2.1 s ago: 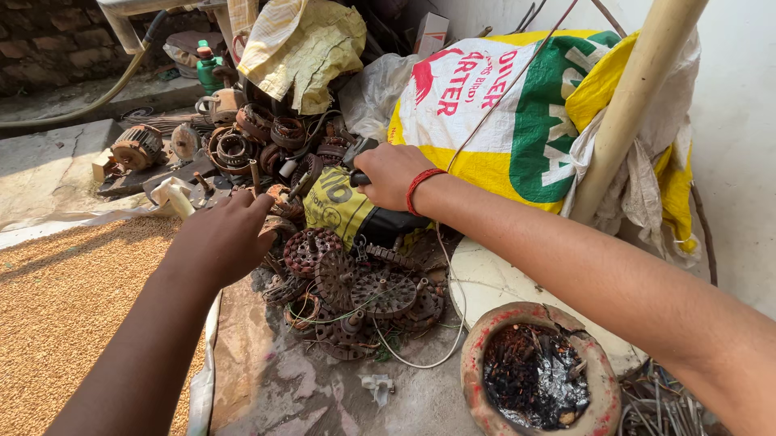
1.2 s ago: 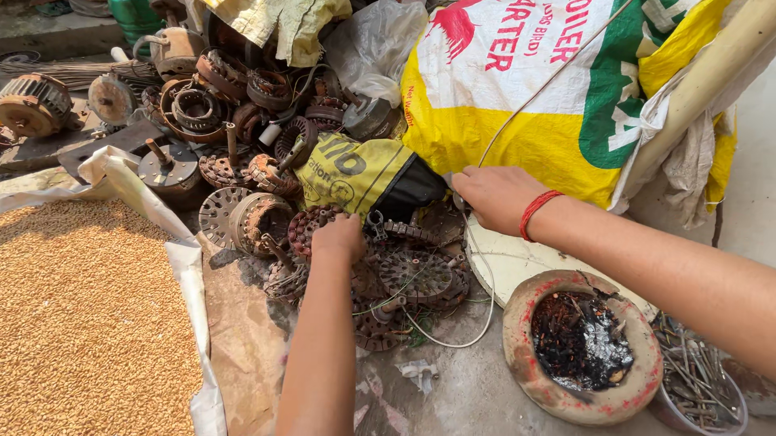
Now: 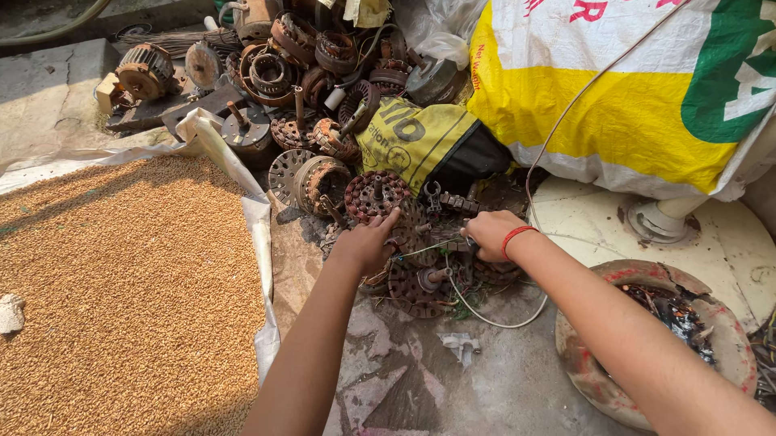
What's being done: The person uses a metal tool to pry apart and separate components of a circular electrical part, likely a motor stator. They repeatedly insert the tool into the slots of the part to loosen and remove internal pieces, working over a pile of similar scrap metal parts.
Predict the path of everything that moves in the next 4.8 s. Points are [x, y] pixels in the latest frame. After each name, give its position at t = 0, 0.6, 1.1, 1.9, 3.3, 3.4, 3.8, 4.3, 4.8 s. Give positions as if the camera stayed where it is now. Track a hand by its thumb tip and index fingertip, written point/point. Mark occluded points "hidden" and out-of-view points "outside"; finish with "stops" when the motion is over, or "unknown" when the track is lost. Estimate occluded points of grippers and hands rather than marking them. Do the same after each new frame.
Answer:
dark-handled metal tool: [469, 241] [462, 235] [459, 237] [457, 245] stops
rusty perforated stator with short hub: [422, 285] [422, 285] [416, 288] [422, 300] [425, 284] [423, 288] [423, 289] [438, 300] [438, 300]
green wire scrap: [467, 291] [467, 291] [467, 291] hidden hidden hidden hidden hidden [444, 335]
left hand: [387, 251]/[392, 209] [394, 281]/[385, 295] [406, 292]/[388, 295] [413, 274]/[403, 285] [447, 308]/[456, 304] [453, 317]/[464, 315] [462, 313]/[455, 314] [474, 355]/[477, 353] [520, 381]/[513, 368]

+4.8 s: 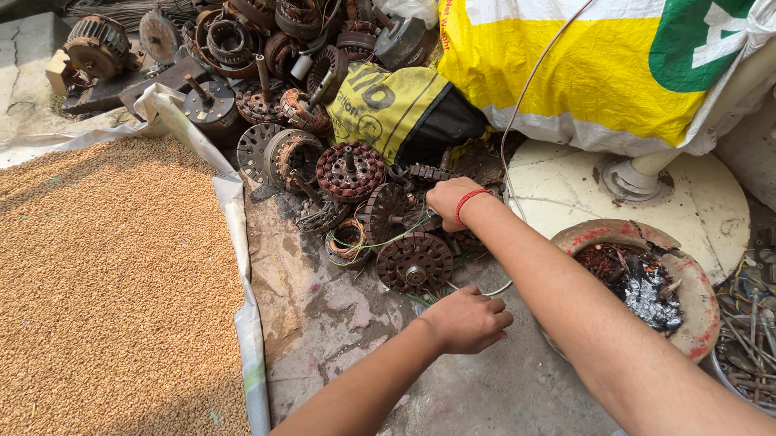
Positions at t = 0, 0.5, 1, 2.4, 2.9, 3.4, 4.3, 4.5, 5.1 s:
dark-handled metal tool: [432, 211] [444, 197] [462, 172] [465, 242] [466, 248] [465, 248] [463, 246] [467, 246] [472, 246]
green wire scrap: [427, 299] [448, 317] stops
left hand: [502, 338]/[495, 326] [418, 246]/[409, 229] [370, 237]/[368, 211] [372, 249]/[365, 218] [361, 237]/[362, 221] [364, 240]/[364, 222] [366, 227]/[369, 216] [365, 228]/[369, 217] [379, 238]/[378, 222]
right hand: [456, 222]/[448, 214] [458, 220]/[441, 198] [475, 186]/[470, 170] [479, 236]/[475, 230] [484, 243]/[479, 240] [486, 245]/[481, 243] stops

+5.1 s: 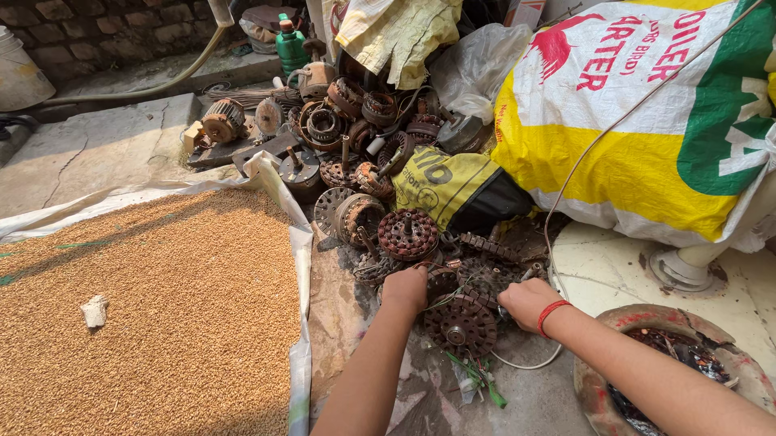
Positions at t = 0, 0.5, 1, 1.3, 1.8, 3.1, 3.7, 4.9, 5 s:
dark-handled metal tool: [504, 311] [502, 312] [502, 305] [503, 258] [485, 235] [516, 218] [505, 291] [485, 336] [484, 335]
rusty slotted stator with long shaft: [487, 246] [487, 246] [487, 246] [487, 246] [468, 239] [496, 250] [473, 343] [456, 367] [456, 366]
left hand: [417, 293]/[418, 279] [418, 290]/[418, 282] [437, 276]/[423, 277] [432, 272]/[421, 272] [431, 270]/[420, 269] [427, 233]/[417, 238] [471, 294]/[448, 317] [459, 332]/[426, 345] [459, 332]/[425, 345]
right hand: [519, 310]/[517, 309] [518, 309]/[515, 310] [517, 309]/[507, 304] [512, 267]/[501, 254] [481, 258]/[491, 248] [503, 235]/[525, 235] [492, 315]/[498, 315] [477, 347]/[484, 333] [475, 347]/[484, 338]

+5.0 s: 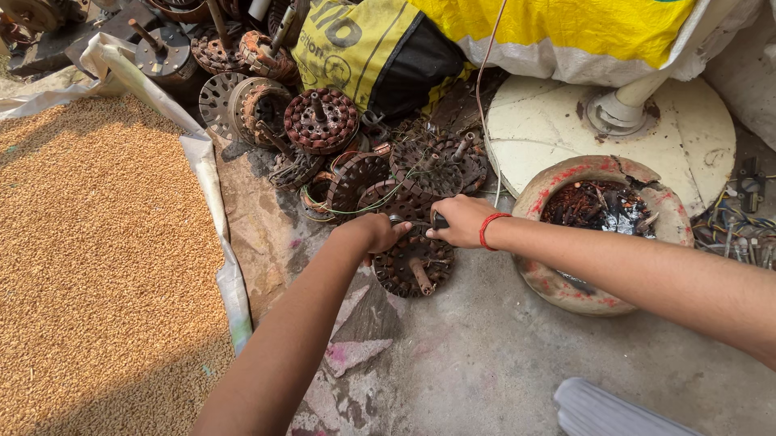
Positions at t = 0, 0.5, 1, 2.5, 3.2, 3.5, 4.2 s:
dark-handled metal tool: [438, 222] [410, 224] [390, 229] [459, 208] [456, 247] [438, 247] [428, 252]
rusty slotted stator with long shaft: [412, 259] [411, 259] [415, 269] [445, 254] [414, 257] [408, 264] [407, 266]
left hand: [412, 223]/[378, 243] [404, 228]/[373, 248] [402, 242]/[377, 259] [434, 237]/[398, 228] [421, 263]/[362, 232] [419, 267]/[355, 243] [418, 266]/[356, 243]
right hand: [429, 236]/[438, 224] [418, 237]/[431, 224] [421, 237]/[412, 234] [446, 231]/[457, 198] [460, 271]/[443, 236] [436, 268]/[433, 235] [443, 255]/[439, 250]

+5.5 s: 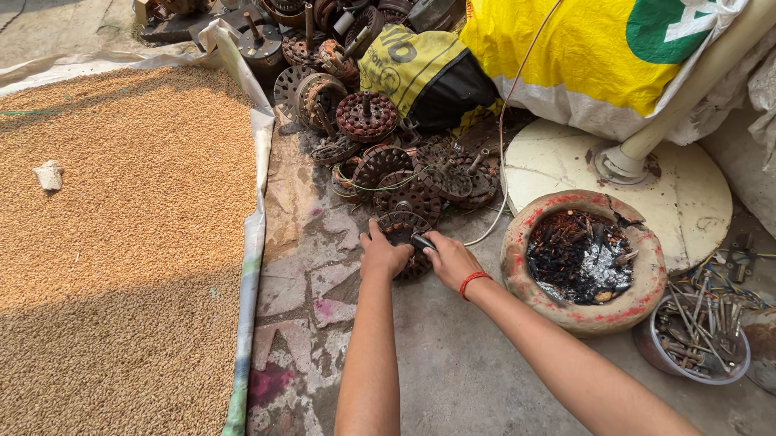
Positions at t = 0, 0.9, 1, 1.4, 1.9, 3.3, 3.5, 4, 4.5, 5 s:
dark-handled metal tool: [423, 243] [423, 244] [423, 215] [426, 225] [429, 210] [430, 215] [430, 253] [429, 247] [430, 242] [456, 282]
right hand: [426, 249]/[425, 238] [428, 253]/[440, 253] [432, 224]/[442, 229] [432, 235]/[442, 241] [445, 223]/[446, 234] [439, 234]/[448, 243] [436, 253]/[448, 263] [437, 258]/[449, 264] [441, 254]/[453, 268] [465, 279]/[476, 281]

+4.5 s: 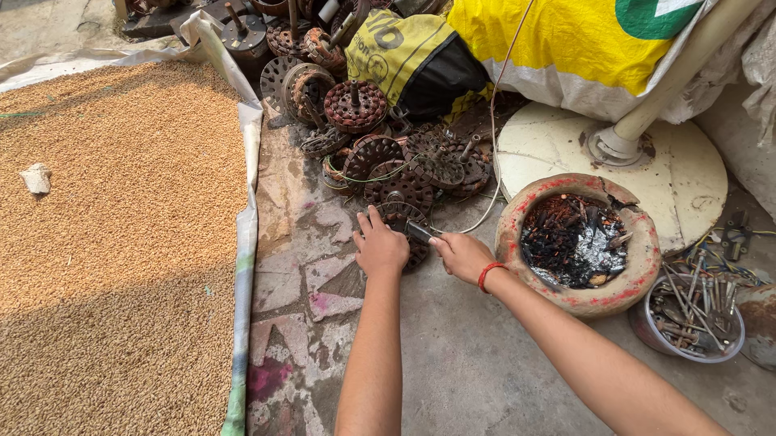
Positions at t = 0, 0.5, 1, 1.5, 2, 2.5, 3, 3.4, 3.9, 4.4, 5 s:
dark-handled metal tool: [421, 233] [449, 272] hidden hidden hidden [455, 244] [455, 244] hidden hidden hidden hidden
left hand: [389, 230]/[370, 207] [393, 239]/[369, 207] [393, 238]/[369, 209] [390, 237]/[370, 211] [383, 231]/[370, 213] [387, 228]/[374, 211] [388, 227]/[375, 210] [385, 223]/[373, 211] [402, 244]/[370, 212] [406, 269]/[371, 213] [406, 269]/[371, 213]
right hand: [432, 244]/[445, 258] [458, 269]/[469, 270] [419, 255]/[430, 245] [417, 248]/[427, 243] [415, 249]/[424, 253] [417, 255]/[423, 257] [414, 255]/[424, 256] [418, 252]/[416, 233] [418, 260]/[412, 237] [413, 254]/[415, 239] [412, 251]/[414, 238]

